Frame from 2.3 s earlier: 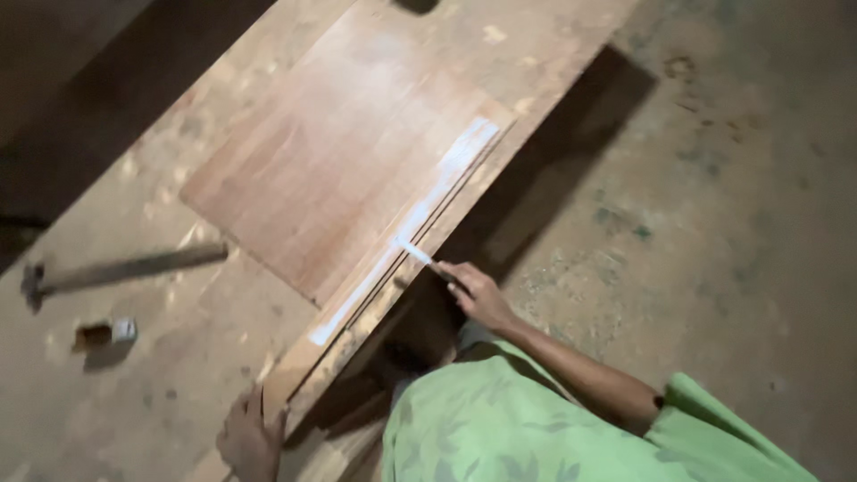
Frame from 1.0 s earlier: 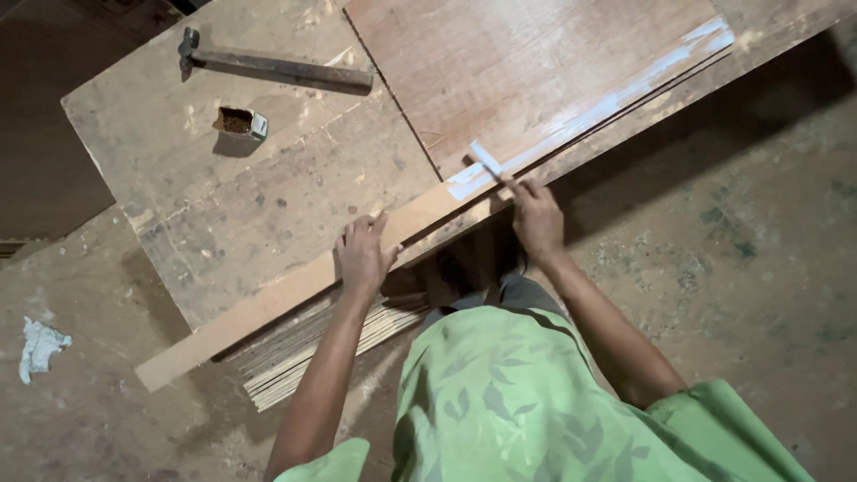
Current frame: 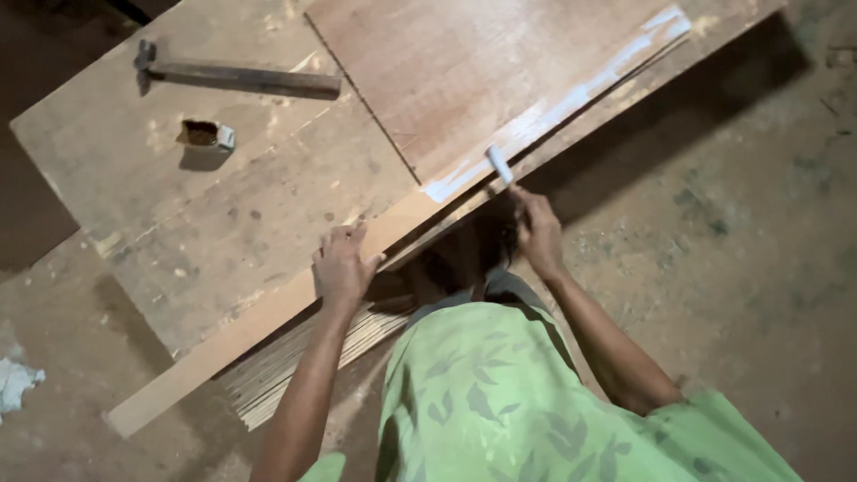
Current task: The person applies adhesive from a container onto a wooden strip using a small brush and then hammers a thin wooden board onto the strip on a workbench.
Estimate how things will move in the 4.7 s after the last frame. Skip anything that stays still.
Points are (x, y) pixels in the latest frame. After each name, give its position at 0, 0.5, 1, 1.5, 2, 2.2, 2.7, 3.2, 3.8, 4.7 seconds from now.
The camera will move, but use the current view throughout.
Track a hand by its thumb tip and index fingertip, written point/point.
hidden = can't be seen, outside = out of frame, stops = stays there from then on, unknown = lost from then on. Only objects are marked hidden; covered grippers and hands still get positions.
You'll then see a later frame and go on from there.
small glue brush: (509, 181) (486, 207) (527, 177) (562, 154) (582, 165) (591, 169) (607, 169) (741, 35) outside outside
long thin wooden strip: (420, 202) (414, 206) (414, 217) (386, 225) (349, 253) (344, 252) (367, 252) (363, 287) (384, 283) (384, 283)
left hand: (382, 263)/(365, 226) (379, 262)/(362, 225) (377, 271)/(360, 235) (350, 277)/(335, 243) (339, 282)/(313, 251) (349, 270)/(324, 241) (383, 221)/(364, 188) (467, 245)/(446, 223) (529, 253)/(507, 240) outside
right hand: (521, 222)/(515, 196) (513, 239)/(496, 210) (539, 211)/(527, 185) (569, 198)/(560, 168) (593, 208)/(587, 171) (597, 199)/(596, 171) (618, 193)/(615, 175) (778, 71)/(767, 39) outside outside

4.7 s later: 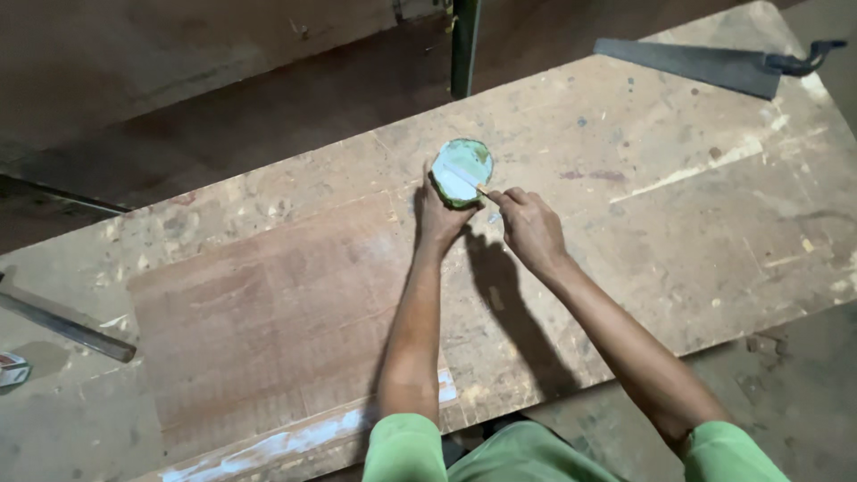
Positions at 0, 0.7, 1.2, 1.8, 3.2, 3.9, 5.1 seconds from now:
long thin wooden strip: (167, 475) (167, 475) (167, 475) (167, 475) (167, 475) (232, 426) (239, 443)
left hand: (483, 205)/(430, 158) (482, 196)/(433, 157) (482, 196)/(430, 154) (486, 209)/(426, 156) outside (159, 465)/(159, 443) outside/(172, 443)
right hand: (511, 213)/(494, 194) (507, 210)/(488, 192) (502, 202)/(506, 184) (508, 215)/(521, 175) (497, 417)/(512, 386) (552, 360)/(547, 342) (540, 372)/(534, 366)

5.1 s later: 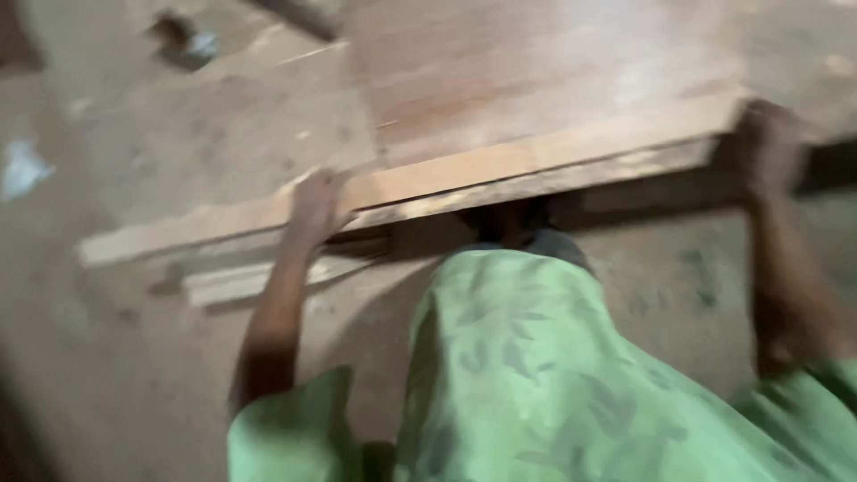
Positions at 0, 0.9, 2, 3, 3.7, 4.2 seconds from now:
long thin wooden strip: (415, 181) (411, 179) (418, 211) stops
hammer: (288, 11) (288, 11) (288, 11) (484, 119) (691, 155) (780, 110)
small open nail box: (185, 39) (185, 39) (185, 39) (299, 129) (338, 144) (333, 138)
left hand: (354, 220)/(346, 180) (367, 219)/(353, 171) (287, 119)/(231, 95) (314, 136)/(303, 118) (329, 136)/(316, 126) (363, 125)/(349, 108)
right hand: (748, 118)/(739, 114) (740, 122)/(739, 103) (389, 76)/(376, 46) (520, 172)/(533, 160) (646, 197)/(658, 191) (729, 166)/(749, 160)

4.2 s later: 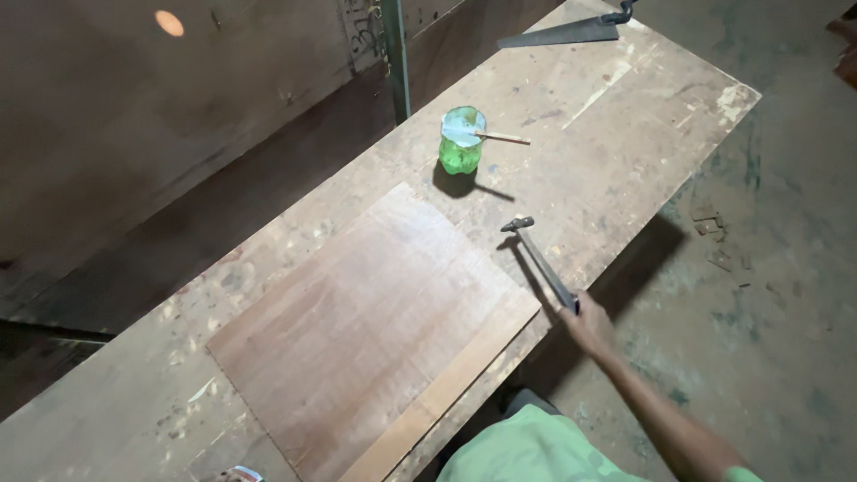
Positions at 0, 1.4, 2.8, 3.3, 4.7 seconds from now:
small glue brush: (490, 135) (465, 114) (481, 115) (455, 102) (456, 104)
green cut-bottle glue container: (462, 141) (455, 132) (449, 129) stops
hammer: (548, 272) (553, 233) stops
left hand: (275, 428)/(257, 420) (472, 155)/(429, 142) (466, 149)/(423, 138) (461, 146)/(419, 135) (463, 149)/(429, 134)
right hand: (561, 308)/(570, 296) (489, 91)/(477, 100) (514, 101)/(494, 108) (469, 98)/(473, 94) (468, 86)/(470, 87)

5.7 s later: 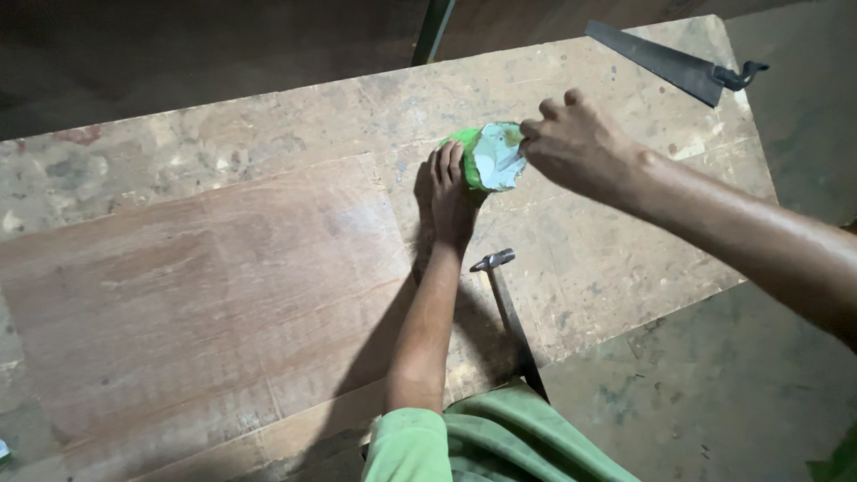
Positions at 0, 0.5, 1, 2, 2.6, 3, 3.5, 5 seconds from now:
small glue brush: (517, 154) (531, 160) (511, 153) (548, 197) (527, 171) (514, 160) (504, 167) (513, 180)
green cut-bottle glue container: (491, 157) (492, 155) (494, 156) (491, 154) (486, 148) (489, 151) (491, 152) (512, 168)
right hand: (546, 157)/(539, 152) (557, 152)/(556, 151) (533, 155)/(524, 155) (595, 225)/(569, 206) (569, 202)/(549, 180) (545, 187)/(529, 168) (531, 195)/(521, 177) (537, 215)/(539, 192)

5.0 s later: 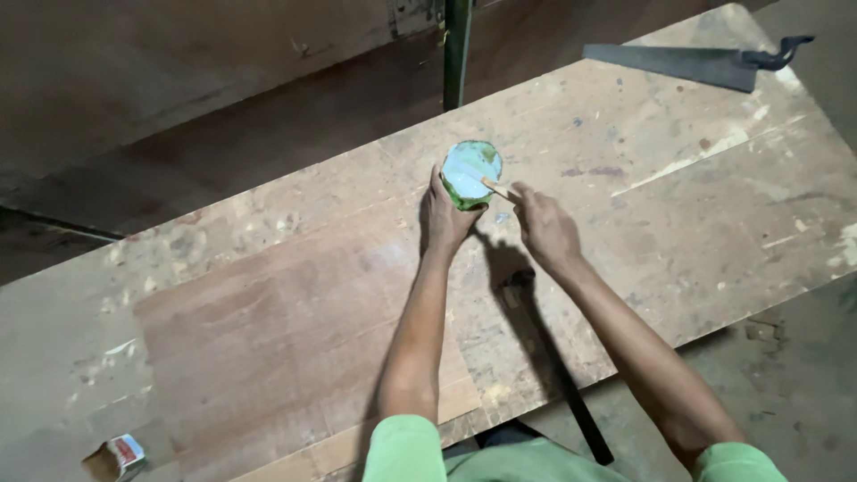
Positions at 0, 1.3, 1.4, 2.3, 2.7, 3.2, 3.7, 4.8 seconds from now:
long thin wooden strip: (274, 473) (212, 473) outside outside outside outside stops
green cut-bottle glue container: (470, 174) hidden hidden hidden (408, 237) stops
hammer: (560, 368) (560, 368) (560, 368) (560, 368) (560, 368) (560, 368) hidden (534, 368)
small open nail box: (115, 458) (115, 458) (115, 458) (115, 458) (108, 449) (260, 393) (321, 360) (265, 366)
left hand: (487, 206)/(438, 167) (199, 478)/(172, 456) outside/(164, 480) outside/(218, 450) (174, 424)/(119, 417) (299, 381)/(281, 348) (333, 362)/(332, 343) (273, 363)/(265, 341)
right hand: (520, 211)/(518, 190) (530, 395)/(543, 365) (523, 395)/(534, 367) (522, 370)/(524, 366) (525, 398)/(512, 364) (536, 390)/(539, 365) (490, 354)/(499, 341) (557, 384)/(570, 374)

